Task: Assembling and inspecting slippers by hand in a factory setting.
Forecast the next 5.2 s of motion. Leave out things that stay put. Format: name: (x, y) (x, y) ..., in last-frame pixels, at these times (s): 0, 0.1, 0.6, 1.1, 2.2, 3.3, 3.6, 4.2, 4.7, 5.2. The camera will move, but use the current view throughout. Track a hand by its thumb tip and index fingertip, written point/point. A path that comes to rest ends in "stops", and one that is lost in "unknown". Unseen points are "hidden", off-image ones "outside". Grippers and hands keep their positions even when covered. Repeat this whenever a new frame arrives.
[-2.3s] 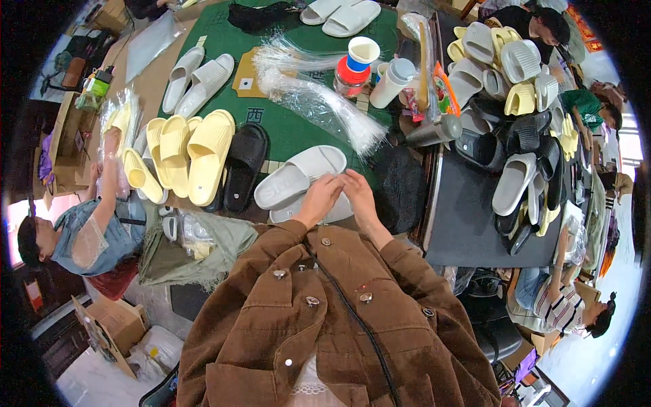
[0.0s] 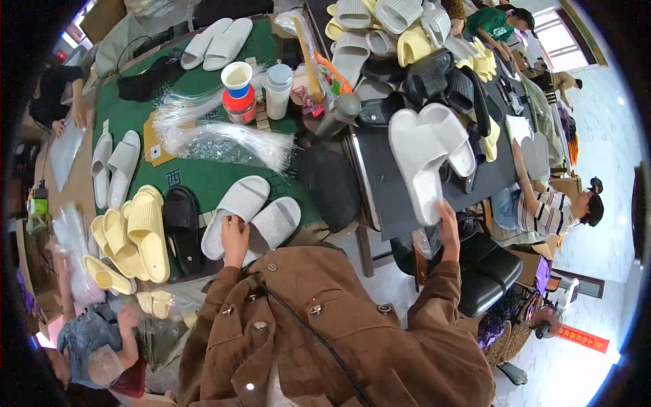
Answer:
light grey ribbed slipper: (236, 215) (234, 216) (235, 216) (235, 216) (233, 215) (100, 258) (96, 269) (103, 262) stops
light grey ribbed slipper: (272, 227) (271, 227) (271, 226) (271, 228) (268, 229) (130, 235) (122, 254) stops
off-white ribbed slipper: (416, 165) (400, 177) (396, 178) (376, 184) (368, 199) (372, 195) (369, 193) (308, 208) (221, 208) (211, 213)
off-white ribbed slipper: (450, 137) (436, 148) (430, 153) (410, 170) (386, 166) (386, 164) (383, 162) (327, 166) (261, 198) (265, 201)
left hand: (245, 226)/(239, 221) (245, 226)/(239, 221) (245, 226)/(238, 221) (246, 226)/(238, 221) (259, 229)/(247, 219) (116, 257)/(111, 259) (110, 255)/(105, 254) (160, 241)/(159, 233) (229, 228)/(214, 218) (231, 224)/(210, 210)
right hand: (441, 200)/(435, 195) (432, 205)/(428, 199) (422, 174)/(439, 157) (400, 178)/(412, 170) (394, 191)/(399, 181) (396, 188)/(399, 175) (397, 187)/(400, 176) (342, 189)/(339, 175) (263, 204)/(264, 202) (291, 187)/(288, 172)

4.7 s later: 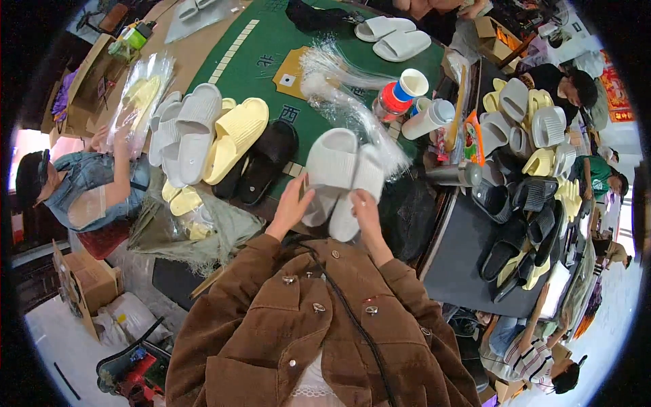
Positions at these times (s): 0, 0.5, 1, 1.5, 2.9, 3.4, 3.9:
off-white ribbed slipper: (330, 173) (312, 169) (315, 172) (315, 181) stops
off-white ribbed slipper: (360, 190) (352, 193) (342, 194) (346, 197) stops
left hand: (312, 192)/(305, 174) (311, 189)/(304, 164) (313, 173)/(310, 153) (312, 191)/(313, 171) (313, 212)/(312, 207) (317, 206)/(317, 193) (322, 207)/(320, 192)
right hand: (354, 196)/(354, 194) (379, 198)/(384, 184) (361, 209)/(365, 191) (380, 194)/(375, 191) (346, 219)/(343, 214) (383, 185)/(380, 184) (390, 169)/(387, 169)

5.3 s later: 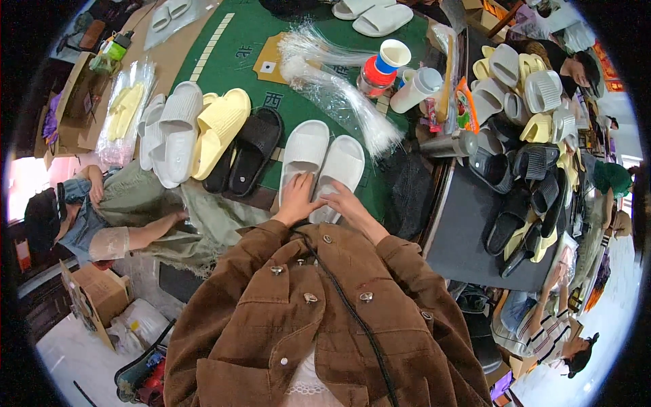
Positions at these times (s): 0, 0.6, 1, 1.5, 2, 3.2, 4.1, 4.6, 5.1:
thin clear plastic tie: (319, 197) (319, 190) (319, 185) (320, 187) (325, 188) (331, 186) (325, 161) (323, 163) (316, 160)
left hand: (322, 201)/(311, 174) (314, 193)/(313, 188) (309, 182)/(308, 178) (313, 188)/(312, 187) (321, 189)/(315, 190) (327, 182)/(322, 184) (310, 180)/(313, 181) (302, 180)/(303, 176) (302, 174)/(302, 175)
right hand: (328, 195)/(330, 184) (334, 192)/(332, 183) (337, 191)/(333, 183) (339, 189)/(333, 183) (339, 190)/(335, 185) (345, 191)/(337, 190) (345, 147)/(344, 143) (335, 143)/(332, 135) (325, 148)/(319, 149)

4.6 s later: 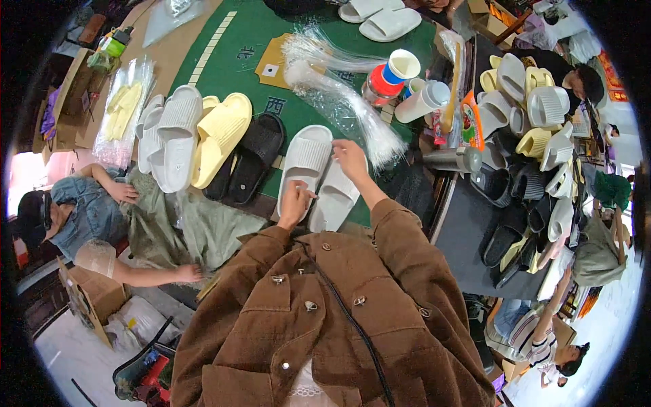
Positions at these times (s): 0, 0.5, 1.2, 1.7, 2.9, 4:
thin clear plastic tie: (323, 171) (317, 168) (322, 166) (323, 167) (335, 178) (332, 184)
left hand: (302, 187)/(303, 184) (302, 181)/(303, 182) (306, 181)/(309, 180) (311, 176)/(314, 169) (329, 182)/(328, 178) (331, 188)/(327, 180)
right hand: (336, 151)/(334, 143) (327, 157)/(320, 157) (329, 153)/(328, 153) (327, 171)/(327, 169) (340, 185)/(339, 183) (335, 193)/(332, 185)

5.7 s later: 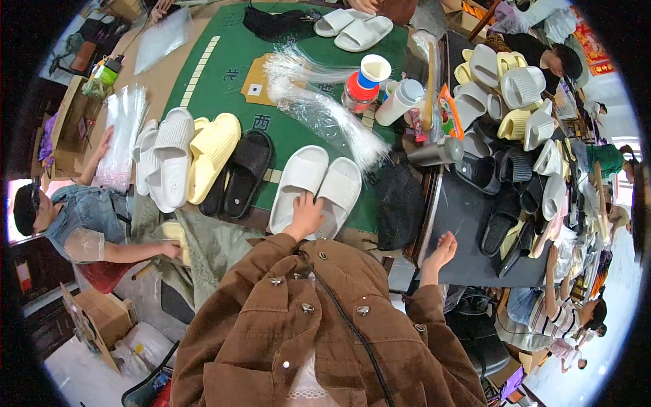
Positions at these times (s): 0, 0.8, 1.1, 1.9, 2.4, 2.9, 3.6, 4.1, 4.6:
off-white ribbed slipper: (298, 188) (261, 173) (241, 174) stops
off-white ribbed slipper: (337, 196) (302, 181) (277, 179) (285, 181) stops
thin clear plastic tie: (454, 209) (452, 204) (452, 204) (450, 203) (448, 204) (446, 206) (438, 206) stops
left hand: (321, 217)/(321, 202) (293, 193)/(287, 185) (274, 195)/(266, 187) (295, 205)/(293, 190) (302, 224)/(307, 199) (299, 225)/(307, 202) (301, 223)/(302, 199) (303, 216)/(307, 200) (306, 214)/(307, 198)
right hand: (451, 236)/(448, 231) (443, 234)/(439, 230) (443, 233)/(439, 230) (442, 232)/(438, 229) (439, 232)/(435, 229) stops

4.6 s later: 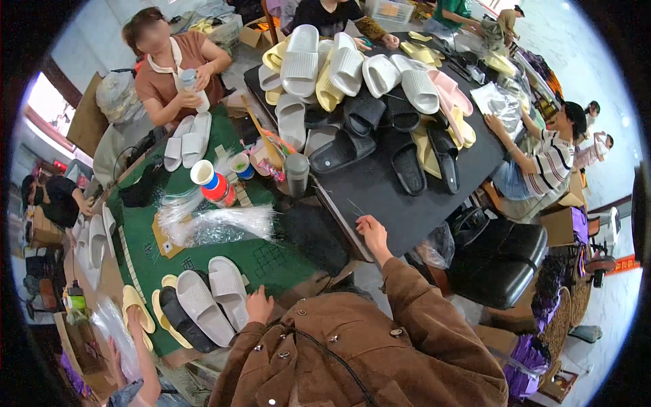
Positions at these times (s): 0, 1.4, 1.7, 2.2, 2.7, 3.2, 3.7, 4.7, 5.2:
black ribbed slipper: (406, 164) (408, 165) (405, 164) (388, 203) (372, 221) (373, 219) (371, 222) (259, 283) (259, 276)
black ribbed slipper: (444, 156) (433, 144) (431, 145) (419, 192) (400, 206) (401, 200) (396, 203) (278, 262) (282, 263)
thin clear plastic tie: (350, 203) hidden hidden (377, 165) (365, 184) (365, 185) (362, 185) (270, 265) (304, 279)
left hand: (269, 298)/(260, 286) (273, 301)/(260, 289) (275, 303)/(260, 291) (275, 304)/(261, 290) (276, 304)/(262, 290) (277, 304)/(265, 289) (278, 302)/(265, 288) (262, 309)/(250, 301) (261, 288)/(240, 282)
right hand: (364, 221)/(359, 222) (410, 150)/(426, 141) (408, 147)/(420, 140) (405, 193)/(410, 193) (383, 213)/(395, 211) (385, 212)/(398, 207) (383, 214)/(394, 208) (284, 274)/(285, 261) (323, 274)/(312, 262)

